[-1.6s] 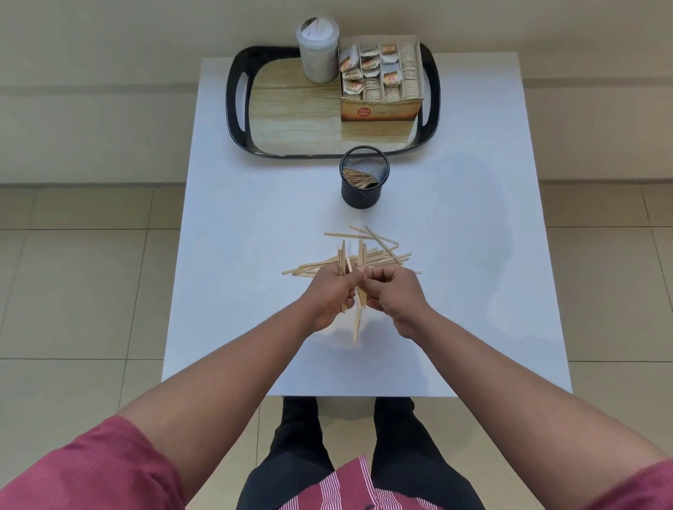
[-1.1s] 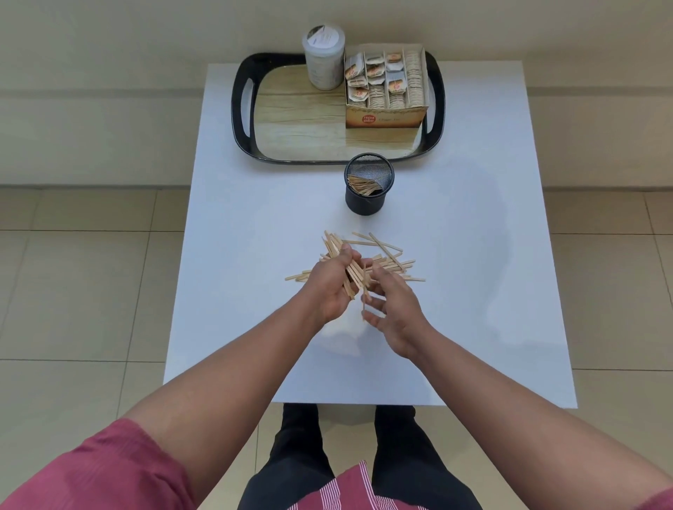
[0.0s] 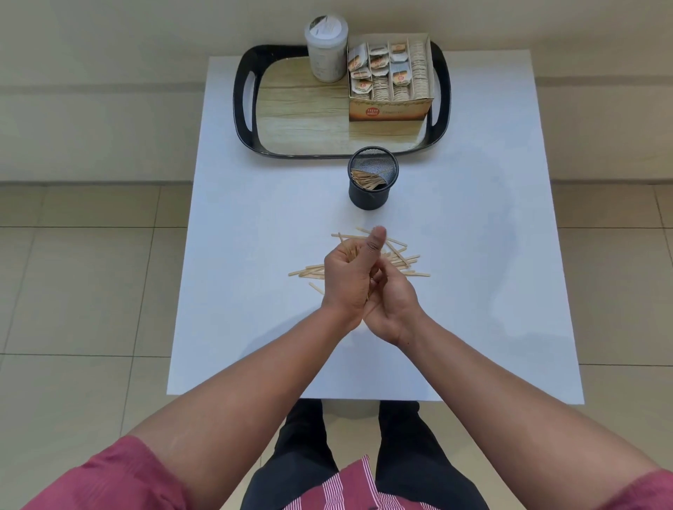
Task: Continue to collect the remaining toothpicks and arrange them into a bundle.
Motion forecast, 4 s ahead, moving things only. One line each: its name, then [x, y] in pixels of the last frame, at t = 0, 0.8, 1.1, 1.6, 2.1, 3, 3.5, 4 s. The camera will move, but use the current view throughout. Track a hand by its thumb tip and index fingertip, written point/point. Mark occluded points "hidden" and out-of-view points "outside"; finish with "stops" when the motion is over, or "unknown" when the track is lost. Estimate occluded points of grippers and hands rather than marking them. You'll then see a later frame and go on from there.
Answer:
bundle of wooden toothpicks: [357, 263] [359, 253] [349, 264] [356, 255] [360, 246] [371, 174] [379, 180] hidden
left hand: [383, 228]/[370, 261] [378, 229]/[370, 244] [335, 225]/[349, 246] [345, 223]/[361, 237] [369, 237]/[361, 236] [364, 166]/[372, 165] [370, 198]/[376, 182] [338, 262]/[349, 251]
right hand: [373, 252]/[362, 254] [373, 256]/[357, 255] [362, 264]/[355, 268] [356, 267]/[346, 260] [366, 259]/[358, 271] [377, 268]/[377, 266] [381, 266]/[378, 260] [386, 279]/[379, 267]

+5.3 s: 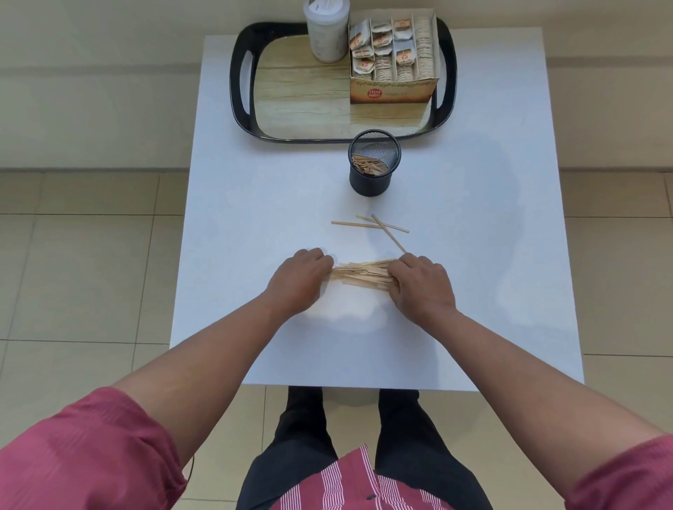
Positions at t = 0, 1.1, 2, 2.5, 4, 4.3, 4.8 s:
bundle of wooden toothpicks: [361, 273] [361, 274] [358, 272] [367, 252] [369, 265] stops
left hand: [321, 272]/[325, 269] [320, 274]/[323, 260] [316, 277]/[323, 276] [329, 255]/[337, 261] [368, 256]/[372, 264] [361, 271]/[366, 266] [380, 267]/[379, 269]
right hand: [399, 284]/[398, 279] [407, 280]/[401, 275] [404, 283]/[391, 271] [400, 261]/[393, 269] [368, 265]/[365, 267] [379, 273]/[371, 262] [380, 247]/[357, 257]

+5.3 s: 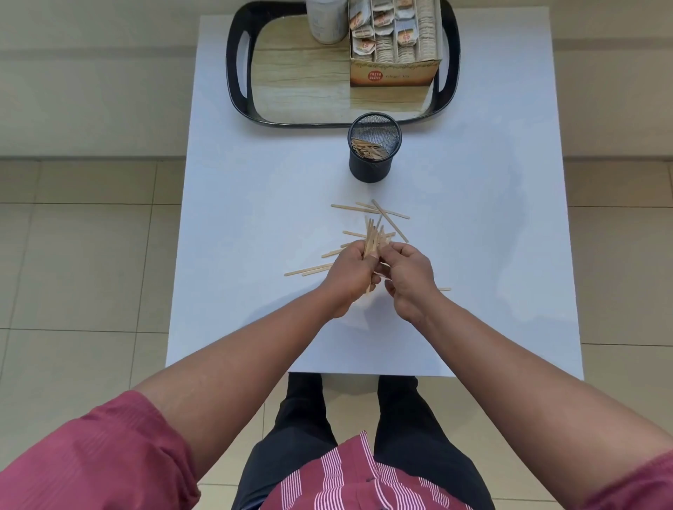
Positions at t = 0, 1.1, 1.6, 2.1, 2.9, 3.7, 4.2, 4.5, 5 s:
bundle of wooden toothpicks: [373, 248] [392, 217] [406, 164] [377, 143] [374, 146] [373, 142] [366, 142] hidden hidden
left hand: [377, 253]/[387, 254] [384, 235]/[384, 229] [359, 261]/[355, 239] [347, 260]/[351, 247] [349, 259]/[352, 246] [348, 258]/[351, 246] [347, 258]/[350, 246] [346, 257]/[347, 251] [331, 264]/[328, 248]
right hand: [380, 248]/[378, 250] [390, 210]/[386, 206] [396, 165]/[390, 164] [379, 145]/[376, 119] [392, 137]/[384, 134] [399, 130]/[396, 132] [390, 117]/[385, 127] [396, 206]/[388, 199] [424, 290]/[412, 275]

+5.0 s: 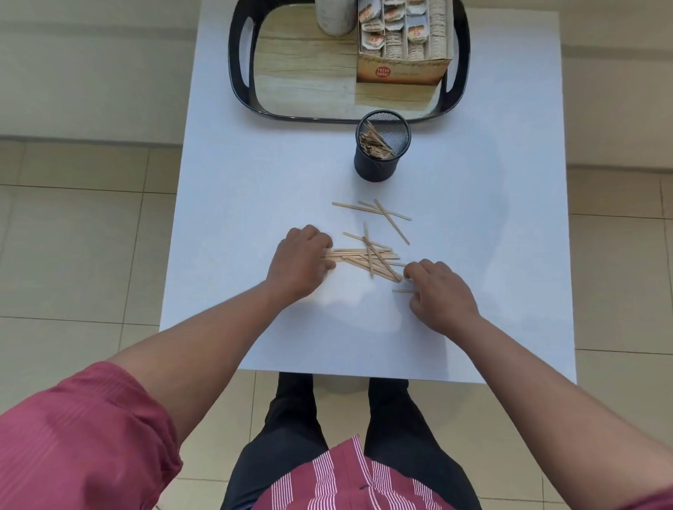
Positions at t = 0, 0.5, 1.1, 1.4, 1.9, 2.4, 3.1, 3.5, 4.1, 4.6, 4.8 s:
bundle of wooden toothpicks: [363, 257] [362, 262] [370, 266] [367, 265] [358, 267] [372, 271] [374, 275] [367, 267] [356, 286] [353, 284] [347, 279]
left hand: [330, 263]/[328, 247] [316, 261]/[317, 264] [336, 259]/[344, 257] [334, 271]/[341, 247] [326, 262]/[329, 260] [334, 265]/[347, 255] [353, 270]/[350, 265] [332, 267]/[338, 267] [337, 292]/[347, 278] [357, 267]/[362, 267] [342, 252]/[352, 256]
right hand: [424, 294]/[412, 278] [426, 295]/[414, 287] [412, 287]/[404, 284] [392, 291]/[394, 261] [389, 272]/[391, 275] [416, 280]/[415, 284] [405, 286]/[408, 291] [401, 283]/[403, 290] [375, 305]/[376, 307] [356, 298]/[366, 306] [351, 290]/[363, 292]

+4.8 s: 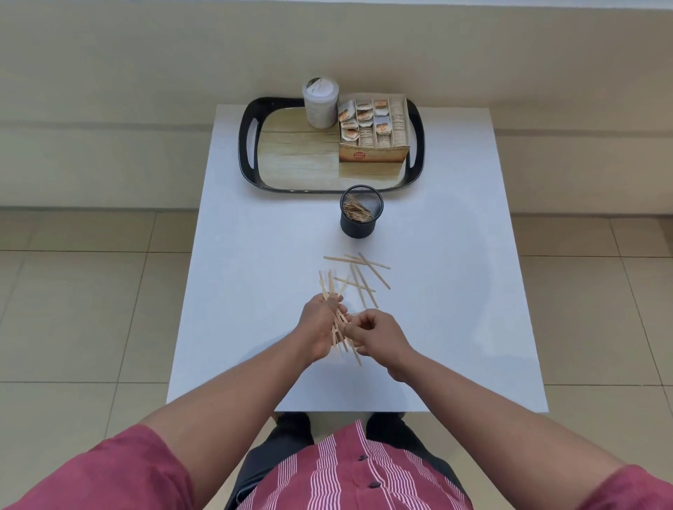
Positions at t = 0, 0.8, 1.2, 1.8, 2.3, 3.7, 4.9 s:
bundle of wooden toothpicks: [339, 321] [346, 311] [344, 311] [330, 292] [321, 292] [339, 259] [347, 252]
left hand: [334, 298]/[342, 301] [344, 318]/[339, 313] [336, 311]/[334, 309] [333, 286]/[339, 286] [320, 281]/[328, 281] [340, 240]/[345, 256] [362, 253]/[362, 250]
right hand: [342, 329]/[352, 331] [356, 286]/[370, 263] [381, 283]/[372, 285] [353, 303]/[358, 301] [350, 306]/[347, 303] [348, 282]/[330, 292] [369, 254]/[337, 246]

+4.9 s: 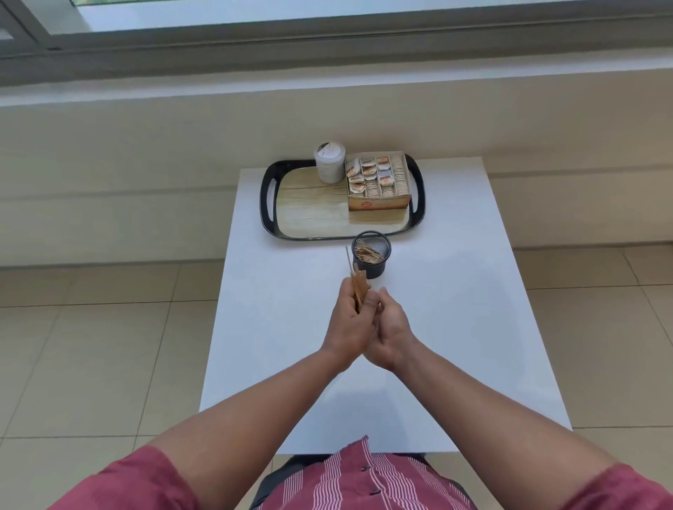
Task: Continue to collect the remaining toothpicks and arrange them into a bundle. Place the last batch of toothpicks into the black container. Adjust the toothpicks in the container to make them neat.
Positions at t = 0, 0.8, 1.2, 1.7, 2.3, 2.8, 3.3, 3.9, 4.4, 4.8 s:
bundle of wooden toothpicks: [360, 291] [372, 300] [365, 294] [356, 285] [365, 290] [366, 286] [367, 248] stops
left hand: [373, 291]/[373, 288] [387, 267]/[385, 247] [357, 243]/[367, 280] [318, 236]/[357, 255] [367, 288]/[368, 285] [358, 278]/[364, 277] [352, 242]/[357, 250] [364, 252]/[375, 239] [351, 252]/[361, 227] [372, 266]/[361, 238]
right hand: [380, 292]/[350, 286] [370, 272]/[357, 280] [363, 281]/[357, 290] [365, 282]/[365, 290] [375, 280]/[372, 290] [374, 283]/[368, 285] [387, 268]/[387, 261] [388, 262]/[384, 249] [378, 273]/[396, 246] [369, 269]/[383, 245]

